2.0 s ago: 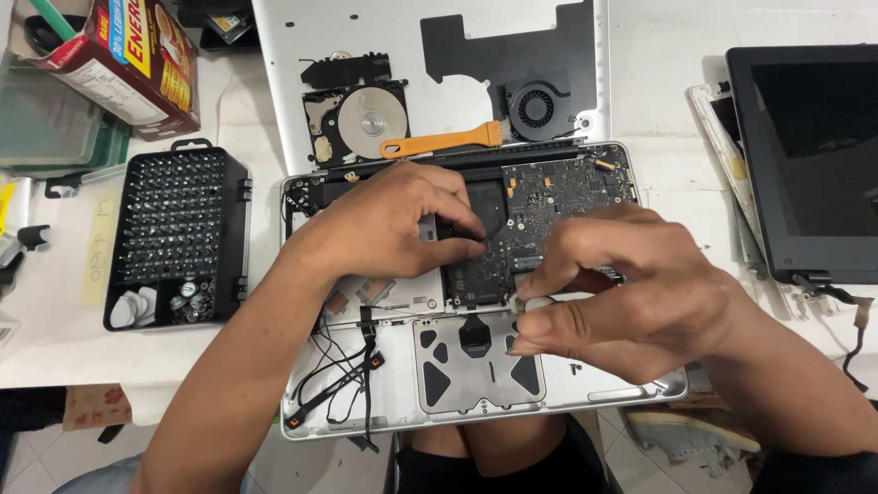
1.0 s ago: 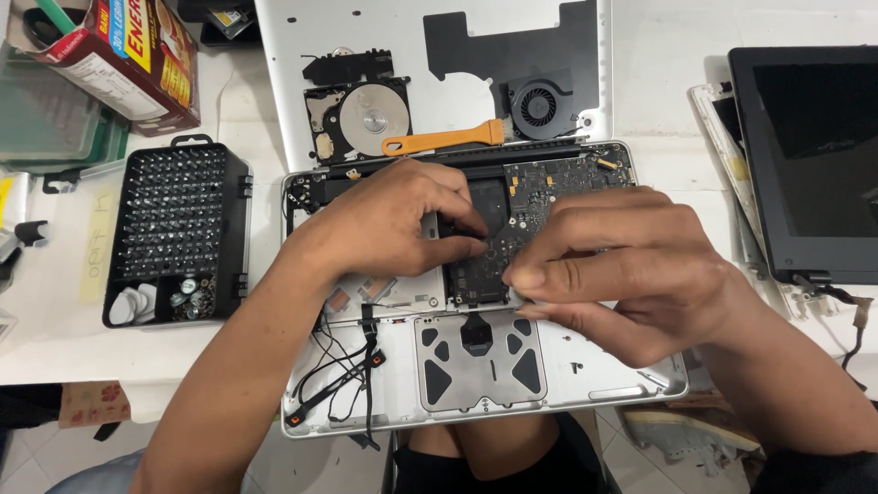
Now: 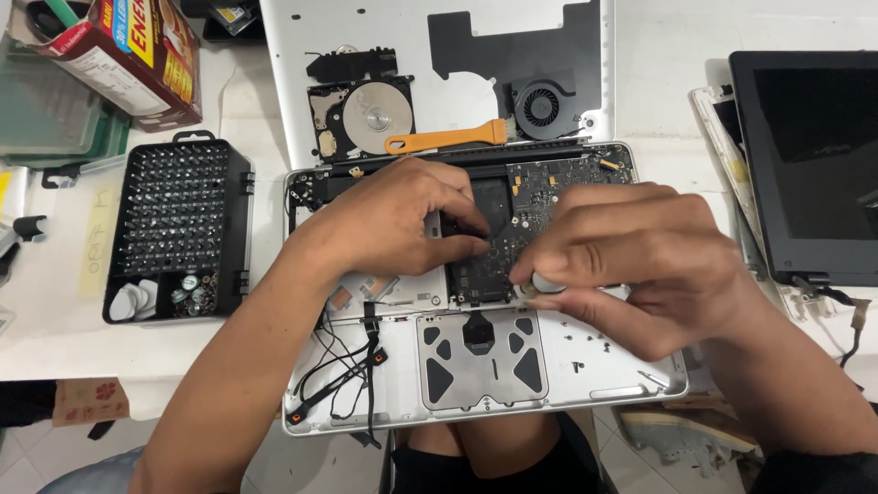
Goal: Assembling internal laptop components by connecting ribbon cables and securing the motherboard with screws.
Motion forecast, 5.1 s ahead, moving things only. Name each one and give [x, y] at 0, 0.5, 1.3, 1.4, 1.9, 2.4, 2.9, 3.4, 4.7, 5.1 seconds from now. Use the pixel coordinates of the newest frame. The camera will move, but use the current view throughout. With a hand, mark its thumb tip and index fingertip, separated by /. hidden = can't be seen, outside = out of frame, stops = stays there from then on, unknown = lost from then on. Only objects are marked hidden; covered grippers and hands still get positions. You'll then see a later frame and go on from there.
right hand: [539, 292]/[551, 275] [532, 299]/[552, 275] [526, 302]/[550, 271] [526, 304]/[544, 270] [522, 305]/[545, 274] [527, 297]/[547, 264] [548, 296]/[530, 273] [544, 294]/[538, 278] [541, 290]/[538, 263] [535, 293]/[532, 253]

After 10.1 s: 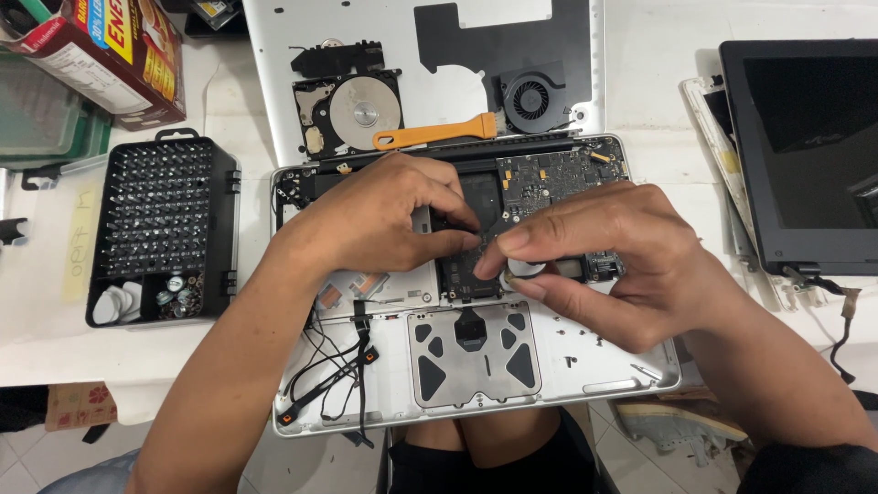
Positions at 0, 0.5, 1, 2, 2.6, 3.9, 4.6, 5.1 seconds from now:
white and black precision screwdriver: [524, 266] [524, 267] [529, 272] [526, 266] [530, 263] [626, 172] [599, 190] [594, 198]
left hand: [472, 242]/[481, 235] [473, 243]/[481, 236] [475, 244]/[479, 233] [475, 244]/[482, 234] [475, 246]/[480, 236] [483, 330]/[491, 304] [488, 330]/[477, 310] [490, 331]/[504, 305]
right hand: [519, 287]/[512, 248] [519, 284]/[513, 249] [527, 292]/[523, 254] [520, 290]/[520, 247] [525, 290]/[528, 240] [611, 184]/[678, 90] [587, 199]/[638, 116] [582, 208]/[630, 126]

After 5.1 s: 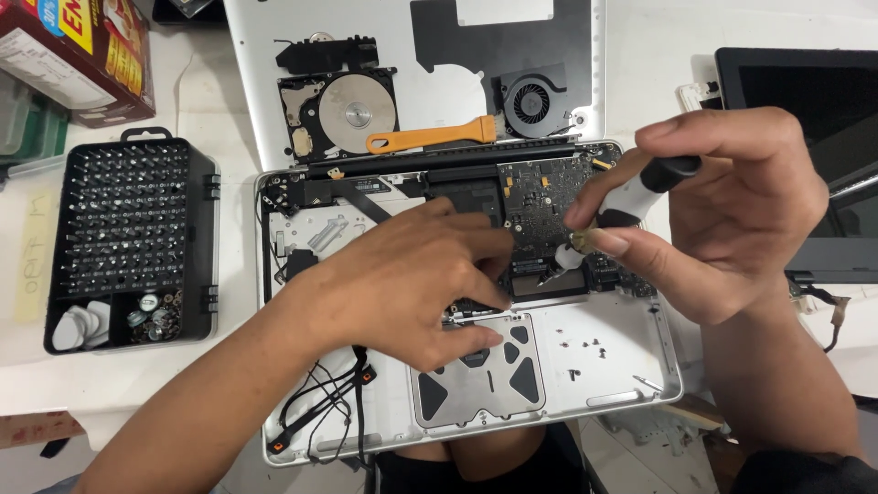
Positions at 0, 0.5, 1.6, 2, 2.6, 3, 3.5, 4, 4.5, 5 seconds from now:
white and black precision screwdriver: [615, 217] [616, 224] [563, 260] [556, 271] [550, 271] [557, 269] [556, 291] [563, 269] [585, 237] [650, 192]
left hand: [496, 349]/[507, 319] [495, 343]/[490, 328] [486, 347]/[481, 336] [484, 348]/[482, 332] [484, 346]/[482, 331] [486, 349]/[484, 331] [486, 342]/[480, 339] [490, 345]/[485, 336] [496, 316]/[501, 257] [494, 331]/[513, 243]
right hand: [599, 226]/[657, 144] [595, 233]/[652, 154] [545, 274]/[584, 212] [537, 297]/[592, 220] [560, 296]/[565, 229] [556, 279]/[652, 206] [539, 298]/[581, 306] [525, 282]/[594, 222] [571, 241]/[592, 193] [626, 192]/[691, 90]

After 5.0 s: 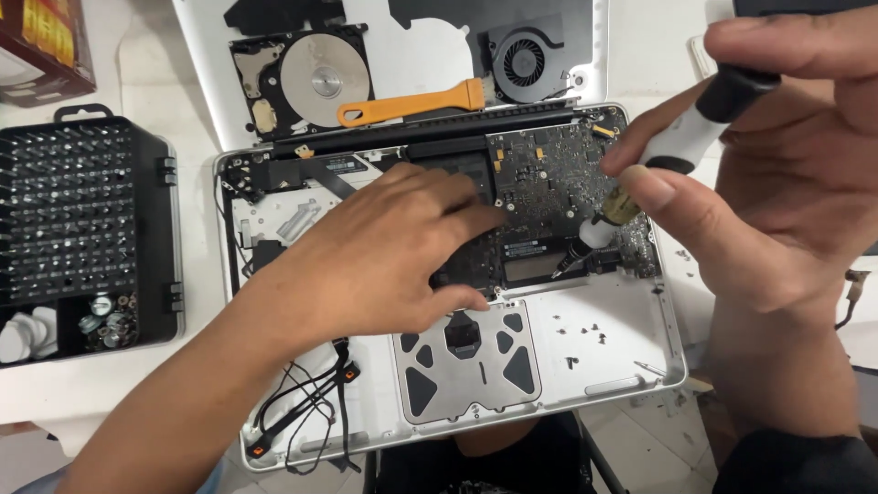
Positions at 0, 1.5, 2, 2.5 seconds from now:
white and black precision screwdriver: [663, 165] [593, 252] [636, 216] [670, 208]
tiny screw: [594, 327] [594, 327] [615, 320] [644, 331]
left hand: [486, 319]/[505, 222] [489, 309]/[513, 228] [505, 295]/[517, 219] [514, 291]/[506, 274]
right hand: [634, 166]/[718, 36] [578, 282]/[559, 194] [607, 241]/[615, 135] [616, 205]/[691, 111]

